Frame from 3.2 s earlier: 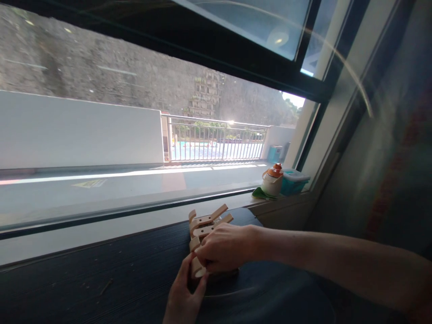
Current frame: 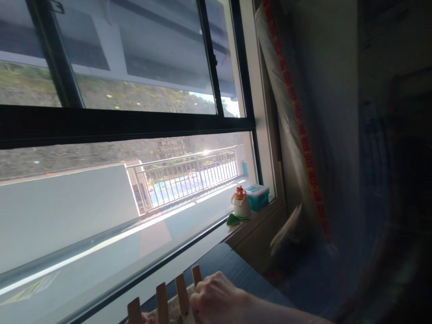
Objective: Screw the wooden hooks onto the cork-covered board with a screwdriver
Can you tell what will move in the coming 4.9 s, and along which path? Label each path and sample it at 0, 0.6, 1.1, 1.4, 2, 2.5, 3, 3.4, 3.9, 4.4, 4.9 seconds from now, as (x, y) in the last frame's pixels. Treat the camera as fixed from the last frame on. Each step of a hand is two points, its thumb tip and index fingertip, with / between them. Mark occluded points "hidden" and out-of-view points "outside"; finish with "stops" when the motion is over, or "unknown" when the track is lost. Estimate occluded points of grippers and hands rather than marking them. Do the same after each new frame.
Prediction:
right hand: (198, 318)/(201, 313) (210, 322)/(210, 319) (216, 313)/(212, 316) (216, 310)/(211, 311) (215, 307)/(210, 306) (215, 308)/(213, 310) (213, 311)/(210, 311) (213, 318)/(207, 317) (215, 314)/(211, 304) (213, 312)/(218, 309) (216, 302)/(219, 308)

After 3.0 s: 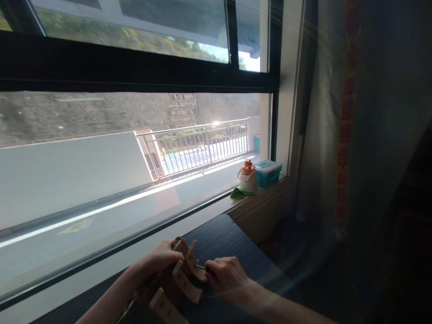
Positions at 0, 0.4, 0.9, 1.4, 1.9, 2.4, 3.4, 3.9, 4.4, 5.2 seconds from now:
cork-covered board with wooden hooks: (162, 286) (162, 288) (163, 287) (165, 285) (166, 283) (171, 279) (173, 277) (178, 275) stops
right hand: (208, 274)/(206, 273) (208, 280)/(202, 278) (210, 278)/(207, 268) (208, 275)/(213, 273) (212, 267)/(214, 272) (209, 281)/(212, 279) (212, 275)/(214, 274) (209, 282)/(214, 276) (215, 275)/(214, 272) (216, 273)/(214, 277)

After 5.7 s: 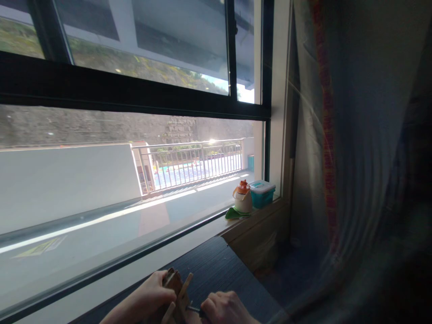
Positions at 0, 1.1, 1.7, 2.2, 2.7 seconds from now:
cork-covered board with wooden hooks: (166, 312) (164, 312) outside stops
right hand: (203, 318)/(206, 315) (210, 302)/(210, 305) (217, 314)/(209, 307) (211, 323)/(206, 316) (215, 318)/(210, 309)

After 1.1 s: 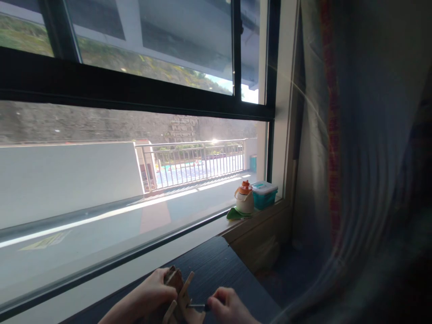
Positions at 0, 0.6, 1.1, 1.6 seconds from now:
cork-covered board with wooden hooks: (165, 310) outside stops
right hand: (211, 302)/(210, 306) (218, 315)/(210, 307) (212, 323)/(207, 316) (216, 319)/(210, 309)

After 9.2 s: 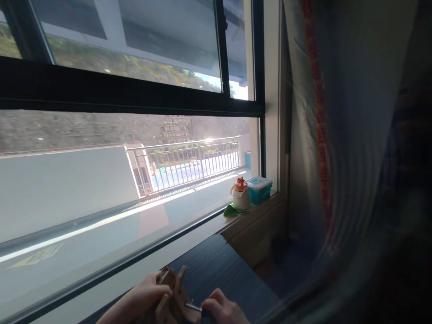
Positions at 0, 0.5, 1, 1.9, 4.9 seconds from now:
cork-covered board with wooden hooks: hidden outside outside outside (176, 293)

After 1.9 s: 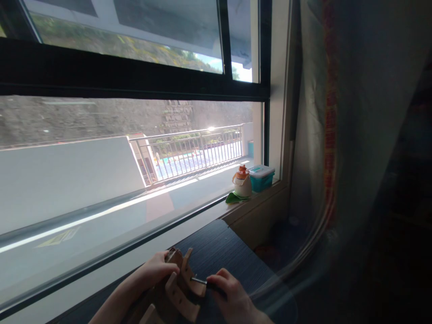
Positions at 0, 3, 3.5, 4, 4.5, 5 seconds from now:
cork-covered board with wooden hooks: (157, 299) (180, 269) (172, 282) (164, 319) outside outside
black-handled screwdriver: (209, 284) hidden (202, 275) (164, 296) (161, 299) (158, 303)

